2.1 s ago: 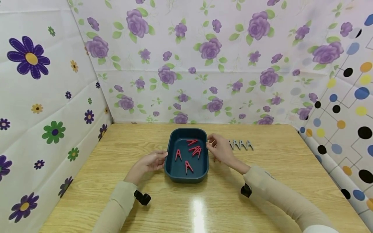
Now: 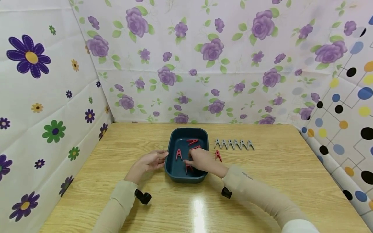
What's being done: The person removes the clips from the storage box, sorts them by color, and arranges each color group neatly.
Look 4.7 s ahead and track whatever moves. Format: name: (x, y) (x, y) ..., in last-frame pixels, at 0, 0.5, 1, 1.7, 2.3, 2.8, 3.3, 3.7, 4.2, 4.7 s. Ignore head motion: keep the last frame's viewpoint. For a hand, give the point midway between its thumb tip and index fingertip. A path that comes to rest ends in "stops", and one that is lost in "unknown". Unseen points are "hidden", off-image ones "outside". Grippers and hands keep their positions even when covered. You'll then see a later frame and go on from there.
red clip: (188, 168) (188, 165) (188, 164) (186, 164) (184, 159) (183, 157) (185, 153) (186, 151) (190, 148) (194, 146)
right hand: (186, 161) (186, 167) (188, 167) (187, 164) (184, 159) (184, 158) (184, 154) (185, 152) (190, 150) (194, 148)

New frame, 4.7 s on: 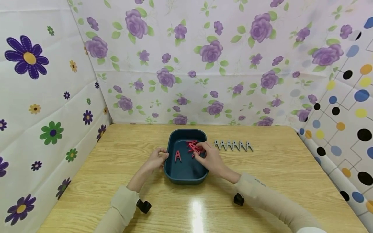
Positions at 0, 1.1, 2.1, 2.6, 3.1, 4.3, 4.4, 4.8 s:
red clip: (193, 148) (207, 145) (223, 149) (227, 152) (226, 156) hidden hidden hidden
right hand: (193, 149) (205, 146) (218, 150) (224, 155) (223, 159) (220, 150) (219, 150) (213, 147)

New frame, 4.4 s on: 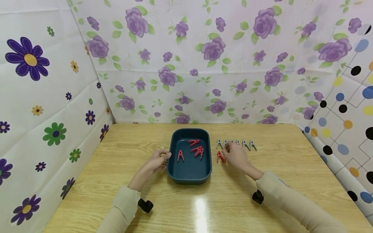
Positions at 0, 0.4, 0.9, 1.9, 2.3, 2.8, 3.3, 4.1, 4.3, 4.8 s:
right hand: (222, 149) (216, 146) (211, 145) (192, 153) (193, 156) (193, 158) (192, 157) (195, 150) (194, 150) (195, 154)

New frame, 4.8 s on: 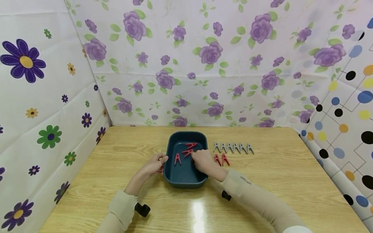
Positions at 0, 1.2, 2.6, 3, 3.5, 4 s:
red clip: hidden (187, 158) (190, 146) (194, 146) (201, 144) (206, 143)
right hand: (192, 157) (188, 159) (189, 148) (193, 148) (199, 146) (204, 143)

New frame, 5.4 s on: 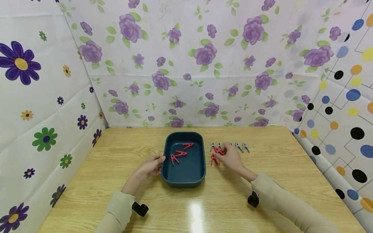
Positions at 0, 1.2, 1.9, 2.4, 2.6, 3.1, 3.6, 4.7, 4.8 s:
red clip: (219, 151) (228, 155) (227, 156) stops
right hand: (216, 153) (225, 159) (225, 159) (226, 159) (227, 156) (225, 151) (216, 145) (203, 143) (202, 143)

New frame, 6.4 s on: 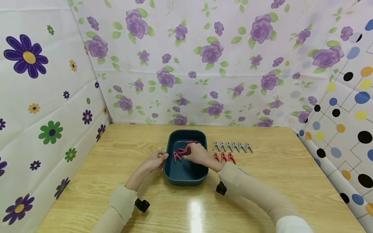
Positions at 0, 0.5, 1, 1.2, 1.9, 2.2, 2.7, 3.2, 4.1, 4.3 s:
red clip: (177, 157) (177, 157) (175, 156) (175, 156) (180, 157) (180, 155) (183, 148) (188, 145) (200, 141) (203, 142)
right hand: (182, 155) (178, 162) (175, 160) (175, 159) (181, 160) (182, 154) (184, 151) (190, 148) (201, 145) (203, 146)

